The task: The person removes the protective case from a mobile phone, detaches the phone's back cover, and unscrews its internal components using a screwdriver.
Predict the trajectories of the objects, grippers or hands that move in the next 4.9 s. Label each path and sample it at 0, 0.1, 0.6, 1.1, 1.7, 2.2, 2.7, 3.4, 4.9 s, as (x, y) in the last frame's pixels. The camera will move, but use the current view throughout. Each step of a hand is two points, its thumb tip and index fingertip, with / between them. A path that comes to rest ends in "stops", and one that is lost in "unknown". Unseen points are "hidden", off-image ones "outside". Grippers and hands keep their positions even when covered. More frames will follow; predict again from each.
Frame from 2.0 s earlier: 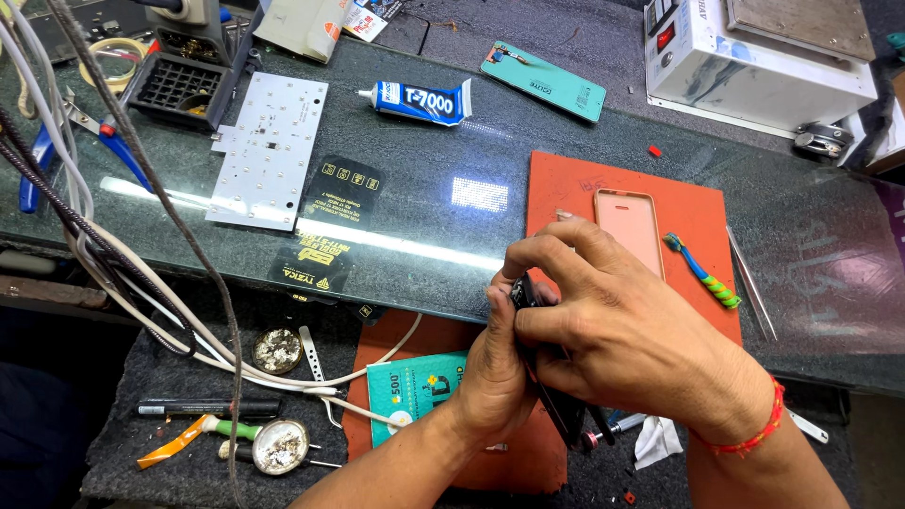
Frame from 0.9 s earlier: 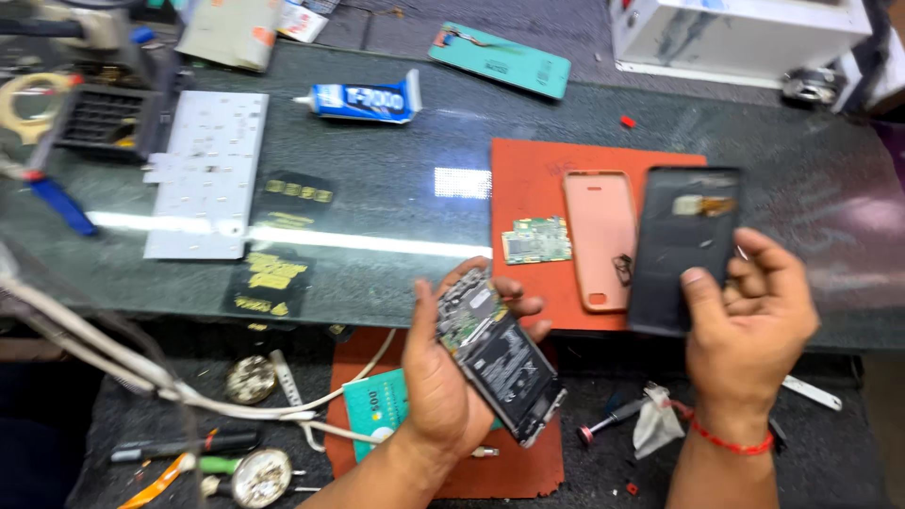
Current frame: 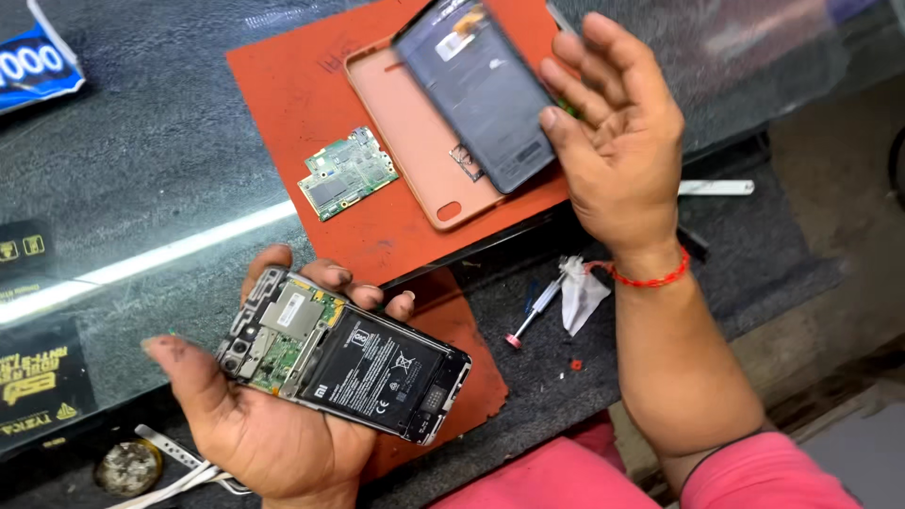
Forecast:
phone body with exposed battery: (344, 355) (352, 353) (335, 371) (377, 380) (377, 396) (382, 384) (410, 392) (479, 345) (207, 329)
black phone back cover: (477, 91) (468, 129) stops
precision screwdriver with pink cap: (536, 310) (536, 310) (532, 325) (585, 242) (597, 253) (635, 259) (635, 274) (634, 255) (598, 216)
crumpled white tissue: (581, 296) (581, 296) (581, 296) (568, 342) (617, 314) (545, 259) (517, 256) (519, 350) outside
left hand: (153, 342)/(287, 250) (157, 346)/(289, 251) (155, 334)/(275, 260) (243, 319)/(338, 272) (244, 325)/(337, 277) (250, 321)/(339, 272) (364, 340)/(434, 281) (504, 355)/(526, 334) (12, 268)/(134, 216)
right hand: (549, 109)/(596, 24) (565, 115)/(601, 43) (534, 348)/(517, 320) (573, 294)/(562, 260) (594, 284)/(588, 273) (598, 261)/(595, 255) (585, 291)/(577, 268) (601, 272)/(596, 265) (560, 231)/(581, 203)

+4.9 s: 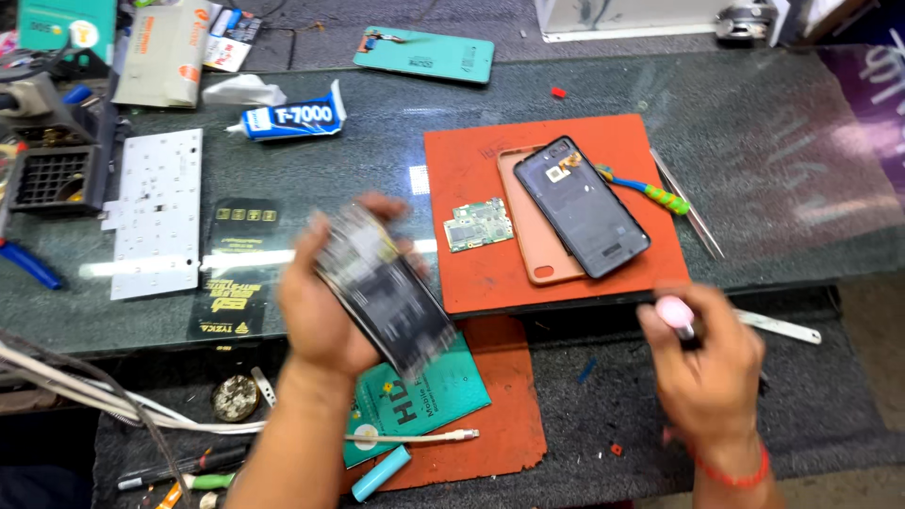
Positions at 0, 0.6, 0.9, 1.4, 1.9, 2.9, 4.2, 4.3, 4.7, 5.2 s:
phone body with exposed battery: (385, 291) (409, 350) (409, 355) (412, 352) (409, 354) (410, 348) (415, 339) (428, 332) (542, 268) (533, 276)
black phone back cover: (581, 206) (569, 196) (471, 170) (420, 152) stops
peach protective phone case: (533, 226) (533, 226) (533, 226) (533, 226) (533, 226) (570, 187) (562, 167) stops
small green circuit board: (478, 225) (478, 225) (478, 225) (478, 225) (467, 198) (454, 148) stops
precision screwdriver with pink cap: (679, 320) (652, 224) (543, 153) (495, 172) (492, 185) (615, 215) (586, 312) (546, 347) (624, 249) (649, 259)
left hand: (311, 216)/(377, 208) (383, 289)/(443, 267) (393, 292)/(450, 273) (392, 285)/(452, 264) (393, 290)/(450, 268) (390, 286)/(452, 267) (346, 275)/(422, 247) (329, 286)/(395, 239) (480, 291)/(467, 242) (486, 302)/(473, 275)
right hand: (647, 310)/(669, 293) (592, 249)/(641, 197) (515, 204)/(516, 123) (481, 212)/(474, 150) (479, 226)/(463, 178) (580, 239)/(626, 176) (557, 302)/(569, 276) (516, 354)/(524, 293) (593, 259)/(612, 234) (639, 255)/(629, 240)

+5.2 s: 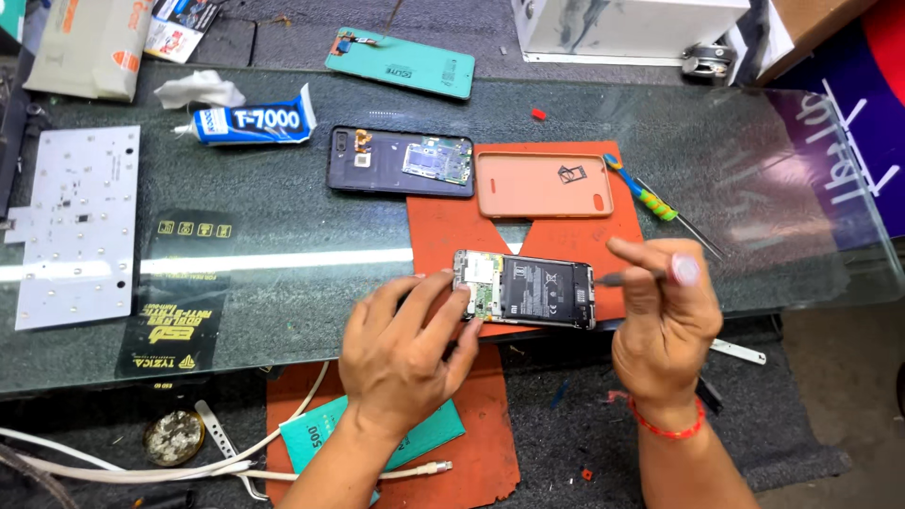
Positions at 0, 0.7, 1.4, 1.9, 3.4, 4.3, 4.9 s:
phone body with exposed battery: (523, 290) (512, 278) (509, 278) (503, 284) (495, 283) stops
precision screwdriver with pink cap: (643, 274) (578, 297) (552, 292) (513, 290) (489, 304) (492, 305) (506, 301)
right hand: (635, 271)/(622, 254) (563, 307)/(628, 302) (553, 295)/(616, 276) (516, 298)/(532, 283) (514, 313)/(501, 299) (514, 320)/(513, 303) (516, 320)/(505, 299)

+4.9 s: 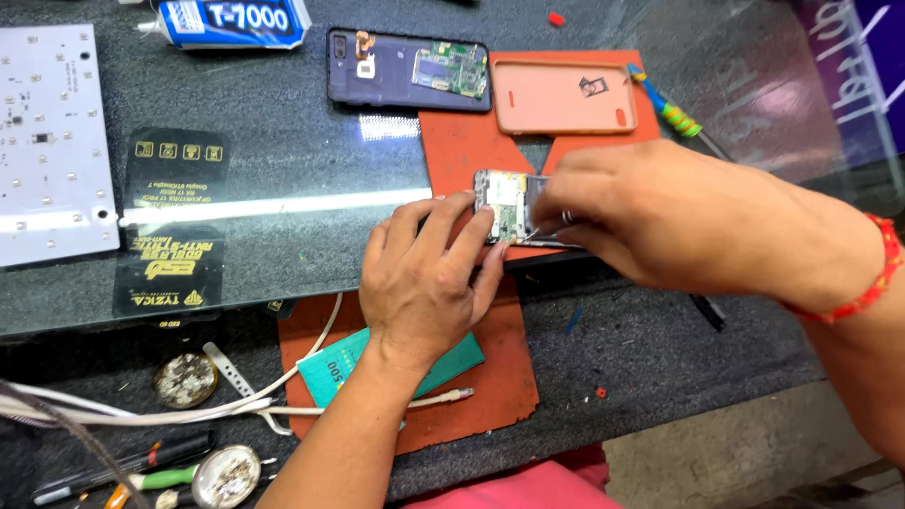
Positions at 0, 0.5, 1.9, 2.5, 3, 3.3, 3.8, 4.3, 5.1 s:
phone body with exposed battery: (526, 209) (521, 207) (553, 213) (552, 214) (560, 217) stops
precision screwdriver with pink cap: (552, 225) (545, 229) (598, 165) (597, 167) (556, 162) (568, 155) (565, 157) (556, 171) (565, 171)
left hand: (498, 248)/(487, 214) (508, 248)/(507, 224) (517, 262)/(503, 214) (518, 264)/(502, 214) (521, 262)/(508, 213) (525, 263)/(512, 213) (547, 289)/(526, 211) (529, 276)/(528, 212) (527, 275)/(523, 212)
right hand: (563, 244)/(549, 223) (567, 241)/(565, 221) (572, 171)/(601, 153) (569, 172)/(596, 157) (553, 182)/(533, 142) (570, 169)/(556, 149) (569, 170)/(549, 149) (578, 159)/(597, 152) (567, 190)/(560, 166)

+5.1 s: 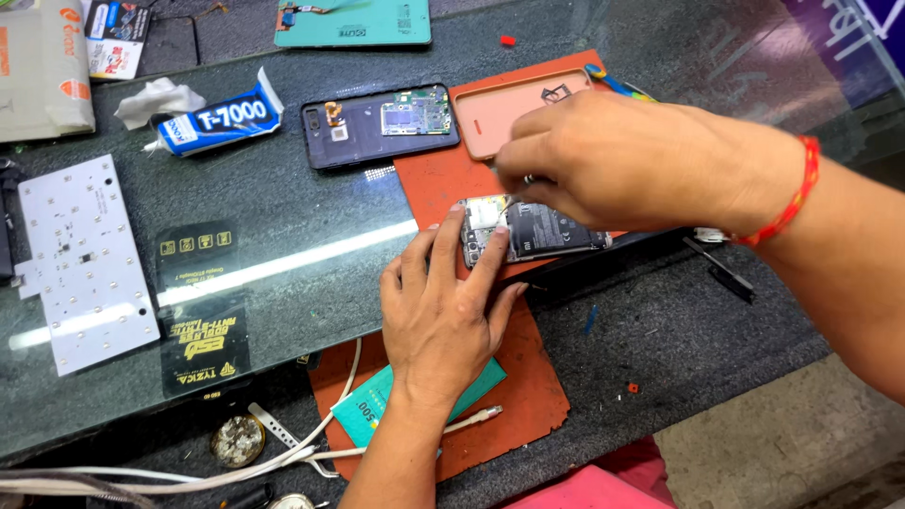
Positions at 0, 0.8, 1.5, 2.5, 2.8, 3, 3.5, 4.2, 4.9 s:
phone body with exposed battery: (536, 228) (524, 232) (540, 227) (508, 226) (486, 241) (484, 229) (480, 232) (497, 233) (486, 248)
precision screwdriver with pink cap: (519, 189) (514, 187) (610, 188) (581, 209) (515, 210) (506, 212) (508, 223) (517, 227) (510, 203)
left hand: (518, 288)/(498, 231) (510, 288)/(491, 230) (511, 280)/(466, 208) (489, 280)/(446, 249) (479, 290)/(439, 265) (474, 289)/(434, 258) (475, 292)/(439, 264) (487, 298)/(450, 273) (483, 293)/(451, 277)
right hand: (524, 207)/(515, 186) (507, 206)/(500, 187) (616, 201)/(655, 182) (567, 219)/(631, 176) (504, 213)/(552, 173) (505, 210)/(556, 185) (498, 229)/(552, 200) (488, 235)/(546, 212) (485, 226)/(528, 170)

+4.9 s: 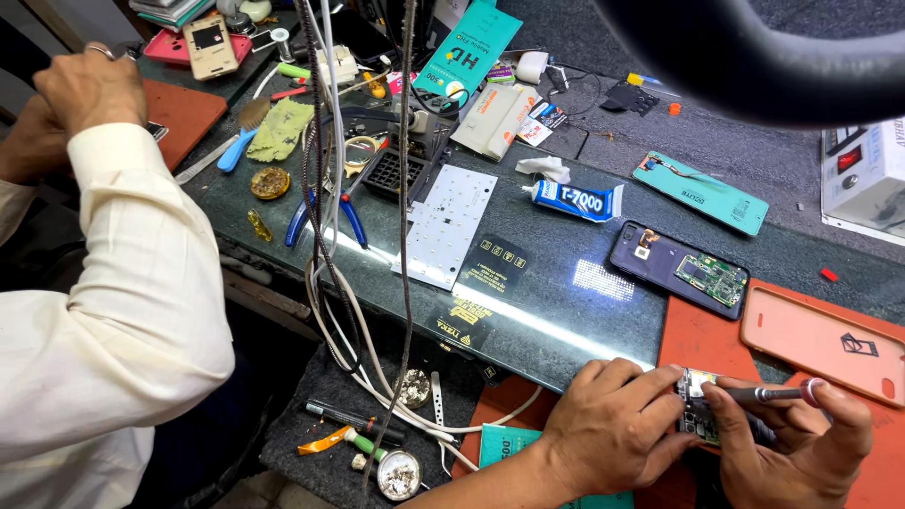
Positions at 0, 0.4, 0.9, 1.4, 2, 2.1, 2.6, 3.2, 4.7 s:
phone body with exposed battery: (721, 410) (742, 412) (727, 413) (717, 408) (730, 416) (736, 416) (731, 416) (736, 417) (751, 413)
precision screwdriver with pink cap: (764, 393) (759, 408) (778, 408) (724, 391) (734, 377) (748, 370) hidden hidden (798, 359)
left hand: (689, 444)/(670, 408) (691, 444)/(673, 410) (689, 446)/(665, 413) (683, 435)/(658, 404) (705, 436)/(693, 396) (707, 437)/(696, 396) (704, 436)/(697, 393) (706, 441)/(695, 400) (705, 439)/(697, 406)
right hand: (719, 394)/(810, 379) (711, 407)/(793, 395) (752, 401)/(791, 403) (712, 366)/(723, 354) (721, 378)/(727, 363) (723, 379)/(732, 363) (754, 399)/(730, 372) (731, 395)/(753, 382) (756, 365)/(778, 360)

